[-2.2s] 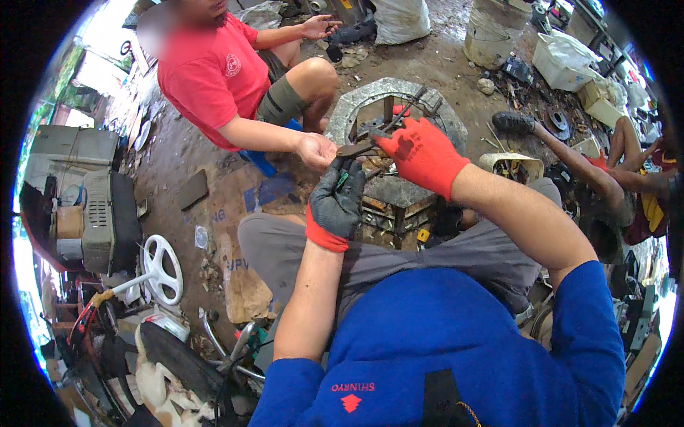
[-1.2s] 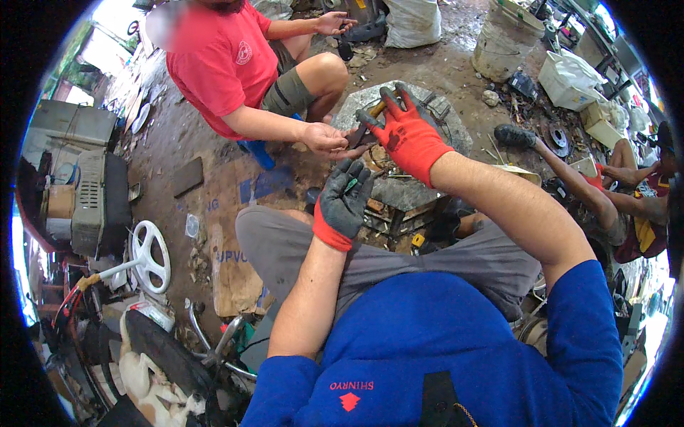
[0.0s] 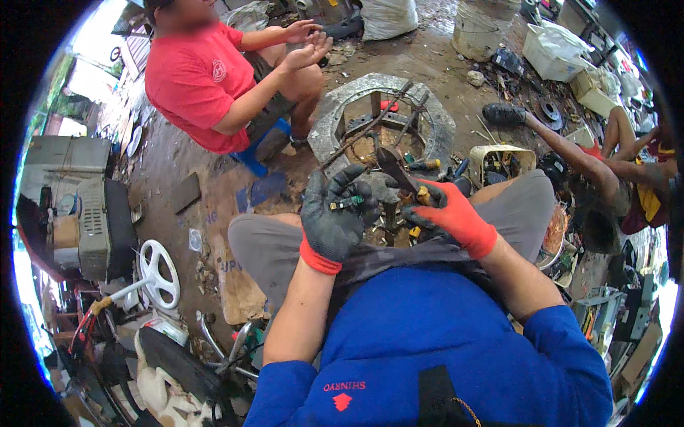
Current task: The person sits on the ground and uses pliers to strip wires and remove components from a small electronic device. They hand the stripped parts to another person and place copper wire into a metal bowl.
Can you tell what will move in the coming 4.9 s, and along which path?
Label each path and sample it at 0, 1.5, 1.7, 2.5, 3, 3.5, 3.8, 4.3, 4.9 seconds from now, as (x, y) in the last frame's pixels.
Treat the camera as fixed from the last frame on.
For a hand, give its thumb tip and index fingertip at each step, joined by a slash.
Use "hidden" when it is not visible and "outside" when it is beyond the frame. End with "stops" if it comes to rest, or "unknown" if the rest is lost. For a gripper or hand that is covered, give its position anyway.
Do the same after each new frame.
yellow-handled cutting pliers: (406, 185) (415, 177) (413, 180) (415, 202) (408, 216) (408, 218) (410, 222) stops
small green circuit board piece: (345, 203) (386, 200) (384, 201) (362, 191) (361, 195) (366, 198) stops
left hand: (315, 174)/(357, 168) (380, 204)/(382, 182) (377, 204)/(380, 183) (364, 208)/(357, 185) (363, 211)/(352, 189) (364, 216)/(354, 194) (368, 219)/(356, 195) stops
right hand: (411, 214)/(401, 178) (402, 210)/(399, 177) (400, 210)/(396, 178) (426, 234)/(418, 189) (427, 247)/(418, 202) (431, 248)/(422, 204) (430, 249)/(422, 206) (426, 254)/(415, 208) (426, 255)/(417, 210)

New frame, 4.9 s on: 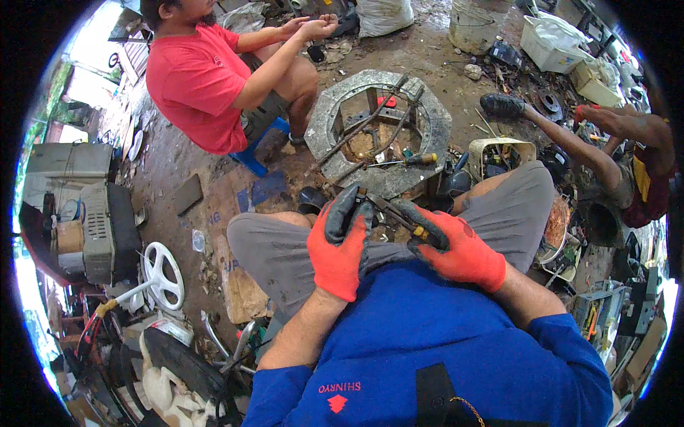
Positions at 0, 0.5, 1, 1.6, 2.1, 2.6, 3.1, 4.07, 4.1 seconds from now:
left hand: (363, 217)/(350, 194) (360, 217)/(346, 197) (363, 221)/(350, 198) (364, 232)/(353, 209) (364, 225)/(354, 202) (363, 223)/(355, 201) (371, 227)/(356, 203) (375, 225)/(360, 196) (374, 224)/(360, 196)
right hand: (421, 250)/(410, 204) (418, 253)/(411, 207) (420, 255)/(414, 210) (421, 261)/(414, 218) (418, 255)/(410, 215) (420, 253)/(417, 208) stops

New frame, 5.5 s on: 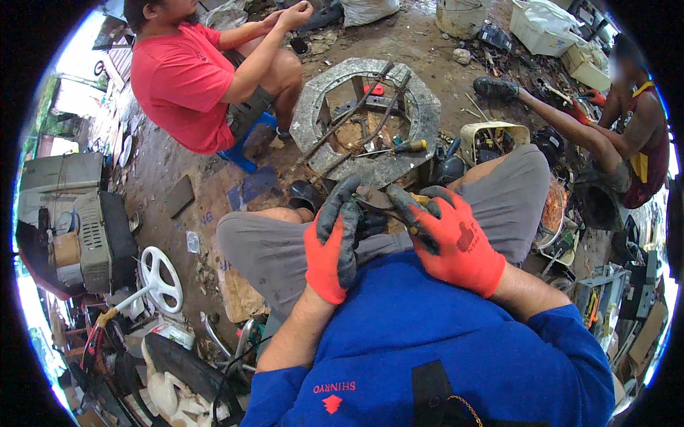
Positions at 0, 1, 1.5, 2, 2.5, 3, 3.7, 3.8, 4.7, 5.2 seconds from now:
yellow-handled cutting pliers: (393, 208) (393, 203) (392, 204) (393, 208) (404, 221) (396, 219) (398, 226) (398, 226) (403, 223) (405, 223)
right hand: (419, 240)/(406, 204) (429, 241)/(400, 209) (429, 242)/(400, 210) (430, 241)/(401, 210) (430, 250)/(410, 208) (426, 250)/(409, 209) (420, 255)/(406, 213) (420, 255)/(404, 214) (425, 248)/(400, 210) (427, 250)/(402, 210)

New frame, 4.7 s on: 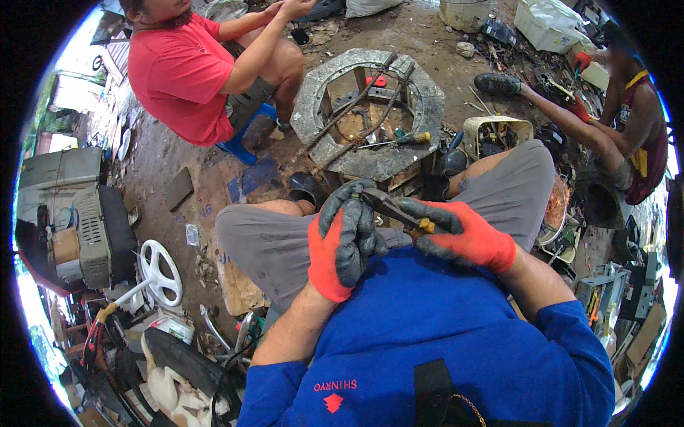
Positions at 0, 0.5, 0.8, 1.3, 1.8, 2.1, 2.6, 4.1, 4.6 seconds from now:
yellow-handled cutting pliers: (407, 217) (409, 217) (413, 217) (420, 218) (422, 195) (424, 191) (416, 193) (412, 210) (412, 207)
small green circuit board piece: (356, 195) (357, 195) (359, 195) (364, 197) (354, 187) (354, 186) (362, 180) (355, 192) (361, 189)
left hand: (351, 200)/(369, 188) (356, 205)/(368, 183) (355, 206)/(371, 179) (352, 207)/(374, 180) (355, 200)/(353, 171) (354, 209)/(342, 178) (341, 200)/(353, 173) (357, 211)/(352, 182) (347, 196)/(358, 181)
right hand: (429, 243)/(404, 204) (432, 246)/(406, 204) (435, 245)/(408, 202) (449, 239)/(403, 210) (445, 222)/(418, 187) (439, 212)/(430, 185) (439, 236)/(431, 194) (439, 248)/(432, 217) (436, 244)/(434, 215)

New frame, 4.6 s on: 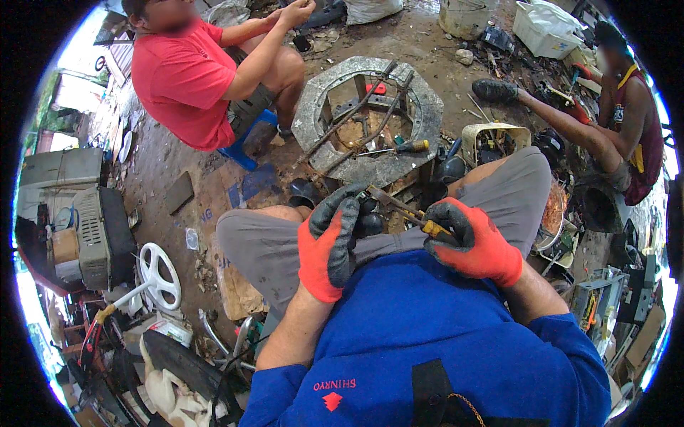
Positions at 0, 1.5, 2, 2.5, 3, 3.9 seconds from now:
yellow-handled cutting pliers: (410, 213) (407, 204) (408, 203) (403, 206) (396, 219) (388, 220)
small green circuit board piece: (360, 195) (359, 188) (357, 191) (355, 193) (347, 211) (335, 212)
left hand: (347, 203)/(357, 188) (341, 200)/(351, 183) (340, 203)/(351, 185) (341, 205)/(351, 186) (333, 200)/(355, 191) (319, 199)/(336, 192)
right hand: (433, 250)/(431, 221) (431, 246)/(427, 201) (433, 235)/(428, 206) (430, 239)/(426, 208) (427, 250)/(419, 214) (420, 263)/(408, 226)

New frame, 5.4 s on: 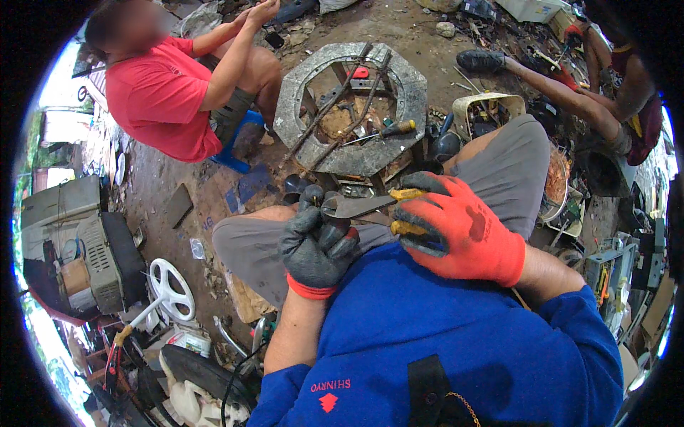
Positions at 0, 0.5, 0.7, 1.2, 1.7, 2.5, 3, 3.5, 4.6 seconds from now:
yellow-handled cutting pliers: (376, 209) (400, 179) (399, 179) (391, 186) (387, 193) (384, 200) (380, 202) (375, 205) (373, 216)
small green circuit board piece: (323, 210) (328, 190) (334, 192) (335, 190) (335, 192) (334, 189) (332, 196) (322, 204) hidden
left hand: (306, 214)/(314, 189) (323, 203)/(321, 183) (327, 202)/(324, 187) (329, 203)/(325, 186) (330, 205)/(326, 189) (327, 203)/(326, 186) (329, 210)/(329, 197) (321, 215)/(317, 199) (310, 208)/(323, 187)
right hand: (418, 247)/(404, 207) (430, 213)/(420, 176) (431, 213)/(420, 174) (427, 222)/(411, 196) (427, 226)/(410, 194) (425, 235)/(409, 197) (418, 243)/(401, 201) (415, 247)/(400, 203) (406, 240)/(392, 191)

